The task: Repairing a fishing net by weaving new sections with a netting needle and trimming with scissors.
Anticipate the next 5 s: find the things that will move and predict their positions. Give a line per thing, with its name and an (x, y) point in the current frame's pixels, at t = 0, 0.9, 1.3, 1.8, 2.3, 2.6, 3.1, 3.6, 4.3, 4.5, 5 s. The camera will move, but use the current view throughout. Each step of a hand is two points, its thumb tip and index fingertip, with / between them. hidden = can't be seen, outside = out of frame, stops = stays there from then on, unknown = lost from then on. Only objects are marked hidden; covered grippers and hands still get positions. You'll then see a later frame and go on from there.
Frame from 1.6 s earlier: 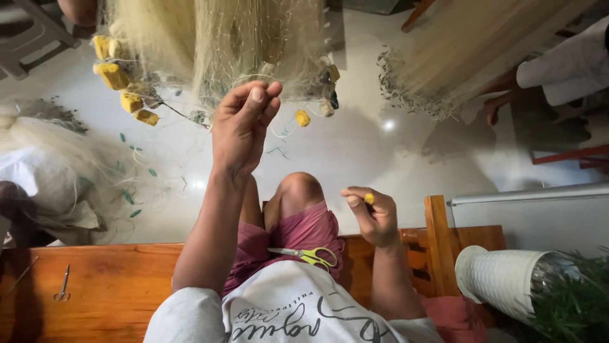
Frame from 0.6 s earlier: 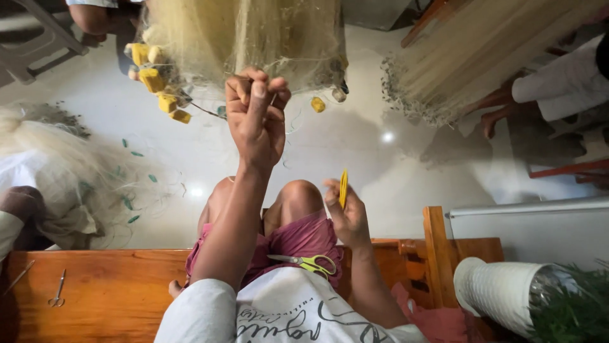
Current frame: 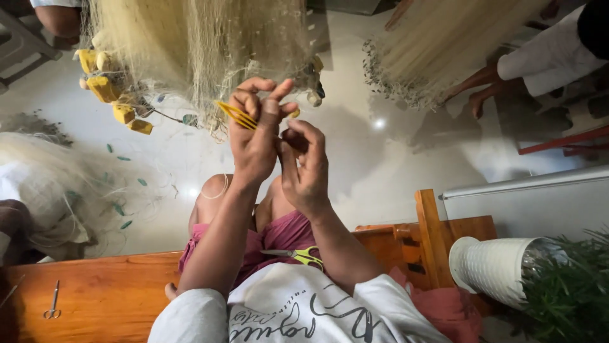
yellow netting needle: (249, 122) (231, 134) (238, 127) (247, 124) (257, 141) (251, 146) (254, 147) (250, 137) (247, 136) (246, 136) (238, 135)
green-handled scissors: (297, 254) (299, 250) (377, 144) (345, 72) (355, 107) (350, 119) (347, 132) (346, 100) (348, 92) (346, 92) (356, 95)
fishing net with yellow floats: (202, 55) (179, 50) (174, 49) (177, 48) (178, 58) (175, 62) (179, 61) (190, 57) (202, 59) (200, 59) (185, 61)
left hand: (273, 103)/(257, 113) (243, 110)/(224, 117) (253, 97)/(237, 112) (269, 102)/(258, 124) (272, 113)/(259, 133) (267, 121)/(251, 133) (271, 121)/(257, 136) (268, 110)/(251, 125) (268, 112)/(251, 123) (268, 112)/(250, 124) (254, 107)/(238, 119)
right hand: (284, 146)/(296, 122) (312, 259)/(304, 248) (360, 163)/(386, 132) (289, 92)/(325, 60) (301, 109)/(328, 93) (295, 118)/(324, 104) (294, 126)/(325, 111) (341, 103)/(351, 73) (372, 88)/(360, 62) (363, 89)/(358, 65) (342, 102)/(356, 72)

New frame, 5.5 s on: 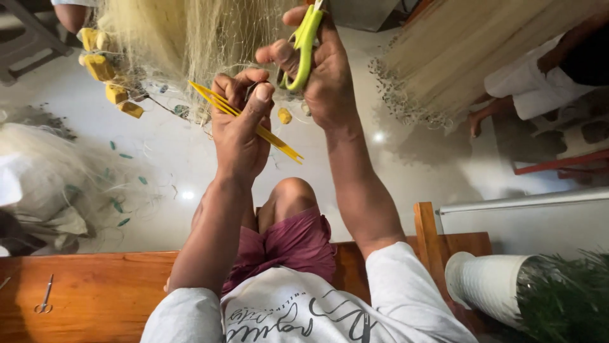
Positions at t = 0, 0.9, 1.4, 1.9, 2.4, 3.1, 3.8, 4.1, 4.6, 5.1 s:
yellow netting needle: (245, 120) (250, 119) (262, 122) (270, 126) (276, 134) (273, 131) (253, 118) (252, 111) (246, 104) (253, 113)
green-handled scissors: (313, 19) (342, 63) (368, 84) (336, 116) (332, 113) (331, 110) (333, 34) (347, 46) (342, 53) (353, 78)
fishing net with yellow floats: (202, 53) (214, 55) (223, 59) (225, 62) (220, 64) (217, 62) (220, 53) (220, 52) (214, 52) (220, 60)
left hand: (263, 91)/(234, 103) (264, 87)/(247, 101) (279, 92)/(258, 104) (282, 96)/(261, 109) (281, 99)/(265, 114) (279, 97)/(262, 114) (263, 86)/(246, 99) (267, 78)/(243, 94) (268, 80)/(242, 95) (272, 95)/(247, 102)
right hand: (281, 48)/(290, 24) (298, 89)/(318, 71) (317, 98)/(340, 80) (321, 125)/(338, 94) (319, 118)/(337, 91) (318, 116)/(335, 90) (290, 67)/(312, 41) (302, 74)/(322, 52) (298, 81)/(316, 60) (312, 102)/(329, 82)

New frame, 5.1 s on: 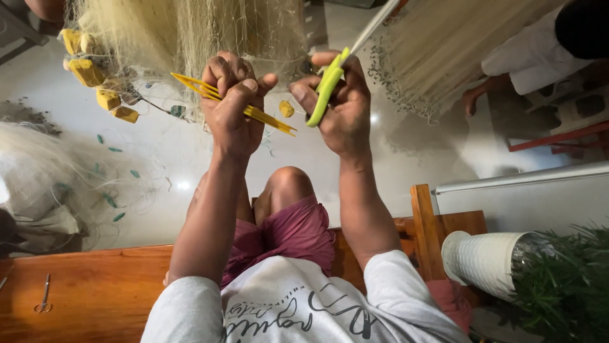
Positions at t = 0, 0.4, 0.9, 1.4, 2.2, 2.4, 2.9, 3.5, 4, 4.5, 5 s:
yellow netting needle: (234, 103) (236, 109) (232, 109) (226, 105) (213, 111) (216, 111) (230, 101) (232, 91) (244, 98) (237, 104) (203, 111)
green-handled scissors: (340, 61) (322, 97) (318, 89) (317, 84) (348, 47) (299, 14) (332, 36) (335, 35) (353, 53) (353, 63) (291, 24)
fishing net with yellow floats: (192, 46) (195, 48) (189, 46) (181, 45) (172, 49) (179, 46) (188, 42) (207, 37) (208, 44) (197, 48) (194, 40)
left hand: (253, 83)/(227, 92) (255, 88)/(228, 95) (253, 83)/(223, 94) (248, 79)/(216, 93) (227, 83)/(199, 98) (228, 78)/(202, 95) (252, 67)/(219, 81) (253, 60)/(227, 76) (265, 70)/(239, 84) (252, 76)/(228, 89) (212, 80)/(189, 94)
right hand: (296, 89)/(314, 67) (313, 102)/(320, 76) (331, 92)/(323, 64) (322, 87)/(323, 58) (310, 71)/(322, 52) (269, 46)/(270, 24) (277, 65)/(297, 41) (282, 66)/(303, 43) (301, 76)/(319, 55) (299, 83)/(320, 63) (236, 62)/(256, 34)

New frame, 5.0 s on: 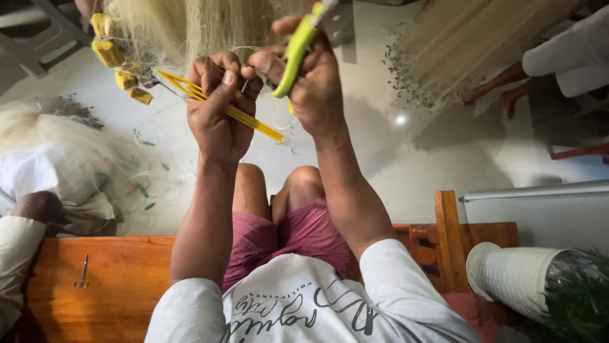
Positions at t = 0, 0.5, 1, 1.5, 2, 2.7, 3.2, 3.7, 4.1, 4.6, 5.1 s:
yellow netting needle: (224, 107) (238, 100) (247, 104) (246, 105) (247, 105) (222, 96) (221, 98) (228, 96) (234, 96) (223, 91) (216, 90)
green-handled scissors: (311, 21) (327, 42) (332, 68) (336, 92) (336, 89) (338, 44) (301, 14) (314, 53) (324, 80) (327, 72) (335, 65)
fishing net with yellow floats: (217, 38) (204, 34) (204, 36) (208, 46) (204, 46) (204, 37) (211, 33) (218, 33) (211, 31) (194, 29) (187, 30)
left hand: (233, 77)/(212, 90) (257, 70)/(227, 82) (275, 84)/(239, 85) (278, 89)/(240, 92) (278, 88)/(239, 91) (232, 69)/(206, 81) (234, 68)/(207, 85) (246, 73)/(219, 84) (251, 69)/(222, 82) (249, 60)/(217, 77) (245, 60)/(209, 76)
right hand: (257, 59)/(277, 32) (277, 74)/(298, 52) (352, 80)/(343, 43) (352, 116)/(329, 75) (357, 110)/(328, 72) (314, 72)/(324, 31) (262, 58)/(280, 16) (277, 85)/(297, 44) (317, 88)/(325, 58) (349, 85)/(339, 48) (364, 75)/(346, 38)

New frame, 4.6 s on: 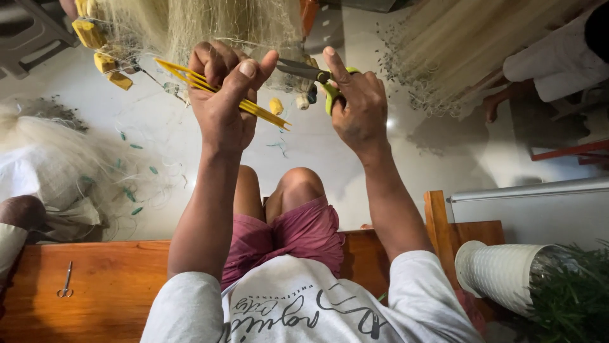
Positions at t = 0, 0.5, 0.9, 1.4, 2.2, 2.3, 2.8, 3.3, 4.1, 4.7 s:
yellow netting needle: (224, 94) (216, 93) (213, 94) (211, 95) (212, 83) (213, 84) (227, 93) (234, 99) (234, 92) (253, 89)
green-handled scissors: (323, 77) (330, 70) (337, 67) (346, 65) (345, 49) (344, 49) (346, 55) (345, 56) (352, 54) (354, 73)
fishing net with yellow floats: (195, 33) (189, 34) (198, 37) (216, 37) (208, 39) (206, 40) (195, 49) (194, 50) (210, 42) (214, 41)
left hand: (250, 65)/(218, 80) (246, 64)/(209, 79) (245, 68)/(207, 80) (244, 70)/(205, 79) (247, 53)/(205, 63) (246, 53)/(204, 64) (249, 59)/(211, 74) (252, 62)/(218, 78) (257, 57)/(220, 72) (275, 65)/(243, 75)
right hand: (343, 89)/(335, 54) (358, 80)/(342, 44) (373, 78)/(344, 38) (382, 76)/(349, 35) (396, 52)/(347, 14) (395, 51)/(347, 13) (385, 39)/(349, 19) (387, 41)/(349, 23) (379, 53)/(359, 22) (363, 79)/(359, 52)

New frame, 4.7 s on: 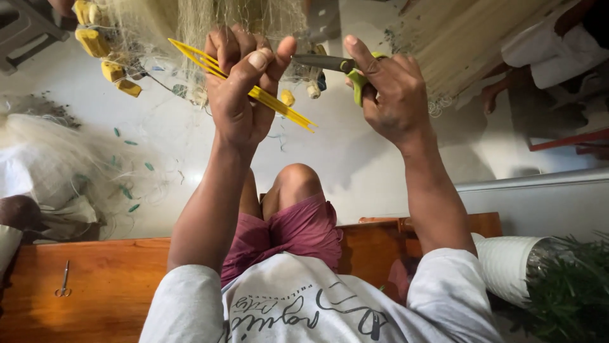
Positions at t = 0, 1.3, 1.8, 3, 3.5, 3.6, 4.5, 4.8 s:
yellow netting needle: (242, 85) (235, 93) (244, 91) (472, 134) (415, 85) (319, 64) (499, 77) (446, 149)
green-handled scissors: (347, 66) (357, 79) (298, 245) (293, 250) stops
fishing net with yellow floats: (198, 34) (200, 34) (204, 33) (202, 38) (202, 37) (204, 36) (215, 37) (208, 37)
left hand: (264, 59)/(231, 69) (256, 62)/(221, 75) (213, 51)/(237, 65) (229, 79)/(242, 87) (222, 77)/(228, 81) (226, 77)/(231, 83) (245, 76)/(241, 78) (291, 80)/(248, 82)
right hand: (358, 72)/(353, 44) (351, 92)/(361, 57) (311, 245)/(305, 246) (445, 148)/(444, 131) (409, 108)/(409, 92) (346, 86)/(337, 71) (473, 88)/(474, 62) (440, 155)/(440, 135)

